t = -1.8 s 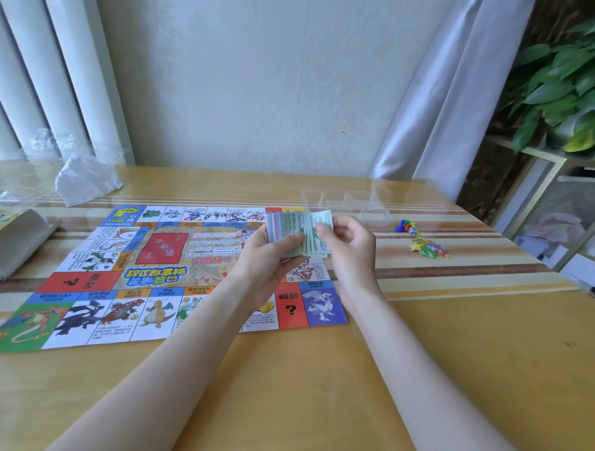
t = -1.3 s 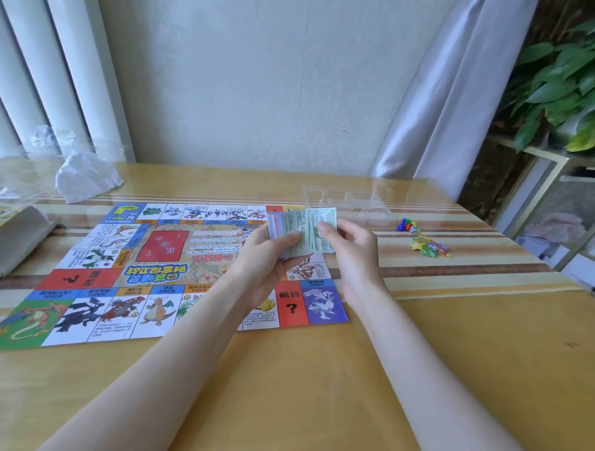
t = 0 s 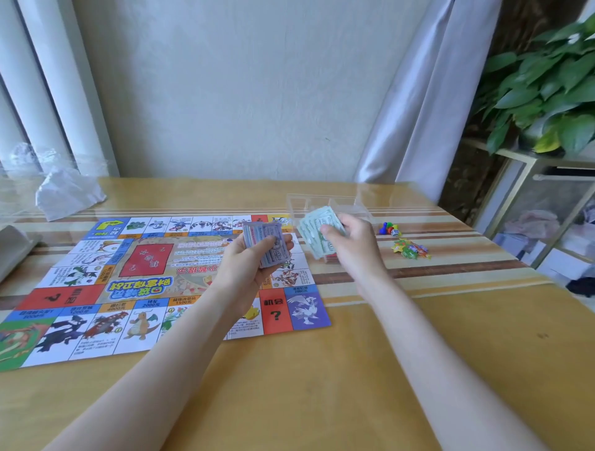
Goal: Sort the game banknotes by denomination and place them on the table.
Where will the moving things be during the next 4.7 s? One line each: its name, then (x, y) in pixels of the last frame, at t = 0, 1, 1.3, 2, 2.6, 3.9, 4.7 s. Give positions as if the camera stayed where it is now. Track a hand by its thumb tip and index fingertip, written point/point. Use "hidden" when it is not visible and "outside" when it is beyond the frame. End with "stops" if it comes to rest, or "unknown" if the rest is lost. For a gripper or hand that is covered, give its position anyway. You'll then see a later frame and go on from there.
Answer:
mixed stack of game banknotes: (266, 243) (342, 268) (294, 247) (303, 254) (307, 254) (326, 262) (304, 256)
green game banknotes: (320, 231) (370, 279) (354, 279) (346, 284) (350, 284) (390, 278) (398, 281)
left hand: (273, 236)/(277, 225) (354, 267)/(361, 257) (305, 242)/(313, 232) (312, 248)/(319, 238) (315, 255)/(320, 245) (334, 264)/(342, 254) (316, 256)/(324, 247)
right hand: (324, 224)/(324, 233) (372, 278)/(351, 261) (360, 273)/(341, 267) (359, 265)/(348, 261) (333, 238)/(333, 241) (379, 267)/(383, 271) (324, 248)/(321, 246)

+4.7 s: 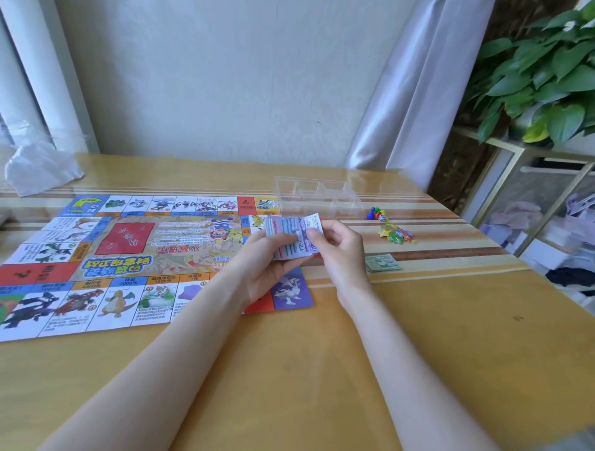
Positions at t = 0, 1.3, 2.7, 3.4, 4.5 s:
mixed stack of game banknotes: (288, 237) (321, 248) (272, 234) (276, 233) (297, 239)
purple game banknotes: (311, 232) (400, 280) (407, 291) stops
blue game banknotes: hidden hidden (294, 232) (305, 233) (341, 268)
left hand: (300, 237)/(308, 228) (336, 249)/(336, 235) (287, 234)/(292, 222) (293, 232)/(298, 222) (308, 239)/(305, 231)
right hand: (309, 230)/(306, 227) (400, 276)/(392, 260) (296, 229)/(295, 225) (301, 226)/(300, 227) (359, 259)/(340, 247)

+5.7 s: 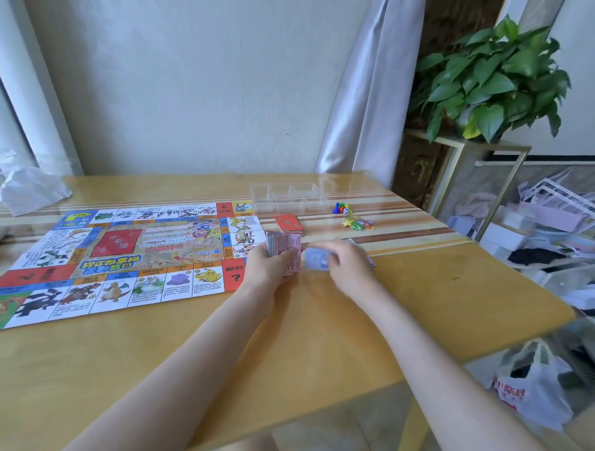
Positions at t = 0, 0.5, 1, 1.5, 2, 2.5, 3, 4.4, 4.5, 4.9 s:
mixed stack of game banknotes: (284, 250) (323, 256) (314, 248) (298, 245) (273, 237) (283, 235) (294, 240) (318, 257) (320, 259) (325, 262)
blue game banknotes: (317, 259) (376, 281) stops
pink game banknotes: hidden hidden hidden (307, 237) (300, 235) (314, 232) (322, 231) (397, 291) (397, 298) (405, 307)
left hand: (295, 249)/(295, 246) (335, 256)/(333, 249) (329, 247)/(330, 243) (296, 227)/(316, 232) (295, 234)/(297, 227) (307, 238)/(307, 228) (313, 238)/(314, 227) (331, 254)/(333, 237) (334, 257)/(336, 240) (340, 260)/(342, 245)
right hand: (335, 252)/(311, 240) (375, 276)/(366, 273) (340, 234)/(342, 234) (308, 236)/(314, 235) (304, 235)/(307, 233) (312, 231)/(310, 228) (319, 232)/(316, 228) (392, 292)/(376, 285) (393, 299)/(377, 290) (398, 304)/(389, 301)

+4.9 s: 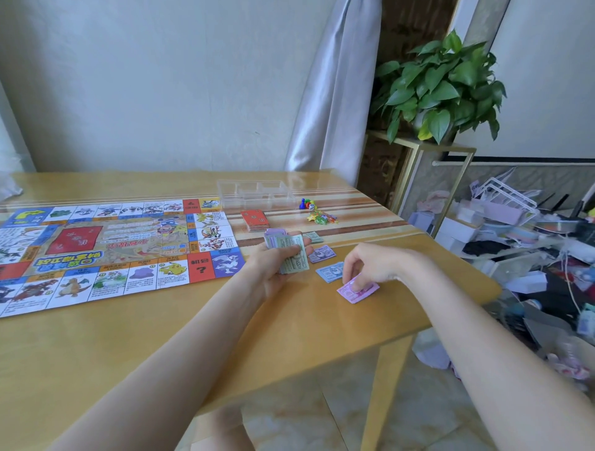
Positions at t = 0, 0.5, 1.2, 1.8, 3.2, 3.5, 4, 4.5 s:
mixed stack of game banknotes: (287, 252) (284, 247) (265, 230) (235, 218) (230, 216) (226, 219) (243, 230) (266, 218)
green game banknotes: hidden hidden hidden (260, 213) (259, 211) (274, 213) (270, 242) (303, 220)
left hand: (301, 250)/(302, 236) (297, 244)/(301, 230) (267, 223)/(283, 221) (251, 220)/(253, 204) (248, 213)/(251, 206) (236, 217)/(234, 212) (254, 233)/(252, 225) (277, 221)/(277, 214)
right hand: (353, 289)/(345, 286) (312, 236)/(320, 239) (273, 230)/(284, 223) (260, 214)/(260, 208) (259, 215)/(259, 211) (284, 212)/(280, 213) (290, 240)/(273, 230) (307, 213)/(309, 206)

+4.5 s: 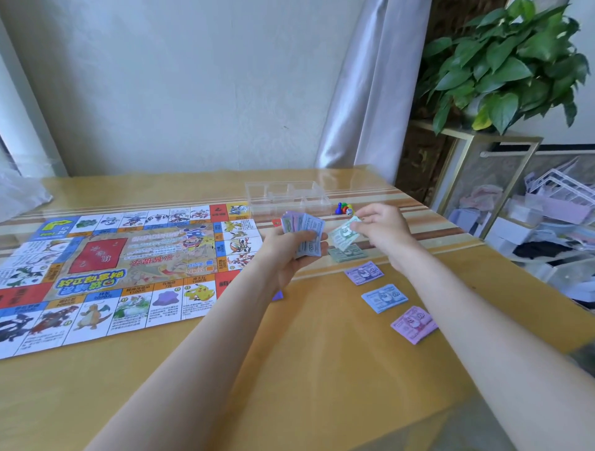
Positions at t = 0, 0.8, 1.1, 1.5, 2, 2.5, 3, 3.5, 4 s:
mixed stack of game banknotes: (302, 232) (298, 234) (286, 240) (284, 235) (295, 241) (323, 266) (329, 266) (336, 280) (341, 277)
green game banknotes: (345, 233) (348, 253) stops
blue game banknotes: hidden hidden hidden (310, 234) (350, 218) (386, 262) (370, 262) (386, 291) (388, 297)
left hand: (316, 237)/(315, 227) (312, 236)/(317, 230) (299, 232)/(312, 233) (304, 243)/(310, 229) (308, 244)/(317, 231) (337, 273)/(343, 263) (348, 272)/(352, 264) (349, 290)/(351, 282) (356, 286)/(354, 274)
right hand: (348, 225)/(351, 216) (331, 216)/(329, 220) (297, 236)/(300, 234) (312, 232)/(312, 227) (350, 217)/(346, 211) (390, 265)/(377, 254) (375, 261)/(360, 249) (389, 287)/(378, 281) (379, 276)/(382, 273)

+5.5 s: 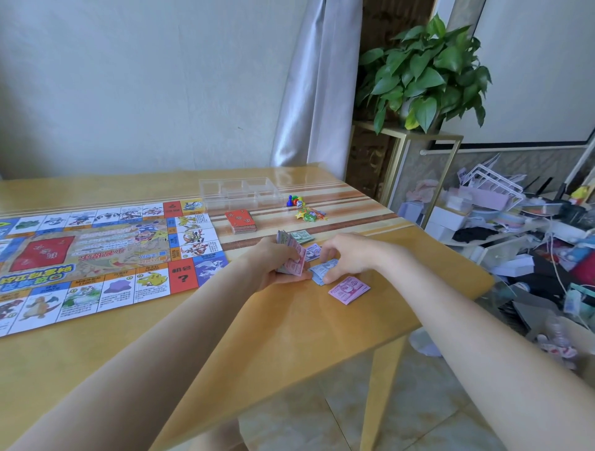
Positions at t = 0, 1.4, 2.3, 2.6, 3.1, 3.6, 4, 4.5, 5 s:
mixed stack of game banknotes: (290, 254) (277, 245) (304, 258) (298, 259) (278, 249) (255, 246) (252, 242) (273, 246) (297, 260)
pink game banknotes: hidden (297, 251) (351, 292) (351, 291) (351, 291) (351, 291) (351, 291) (351, 291) hidden
purple game banknote: hidden hidden (315, 253) (309, 254) (297, 246) (308, 248) (315, 252) stops
pink game banknote: hidden hidden hidden hidden hidden (269, 244) (270, 240) (311, 243) (354, 293)
left hand: (299, 263)/(301, 254) (297, 256)/(300, 243) (320, 272)/(327, 262) (316, 271)/(325, 263) (293, 245)/(304, 244) (269, 243)/(277, 240) (270, 238)/(275, 236) (285, 239)/(295, 243) (311, 256)/(321, 260)
right hand: (320, 279)/(317, 259) (294, 242)/(295, 235) (340, 289)/(340, 286) (314, 241)/(319, 246) (303, 234)/(304, 235) (316, 245)/(317, 239) (293, 221)/(290, 225) (323, 240)/(324, 238) (365, 295)/(369, 283)

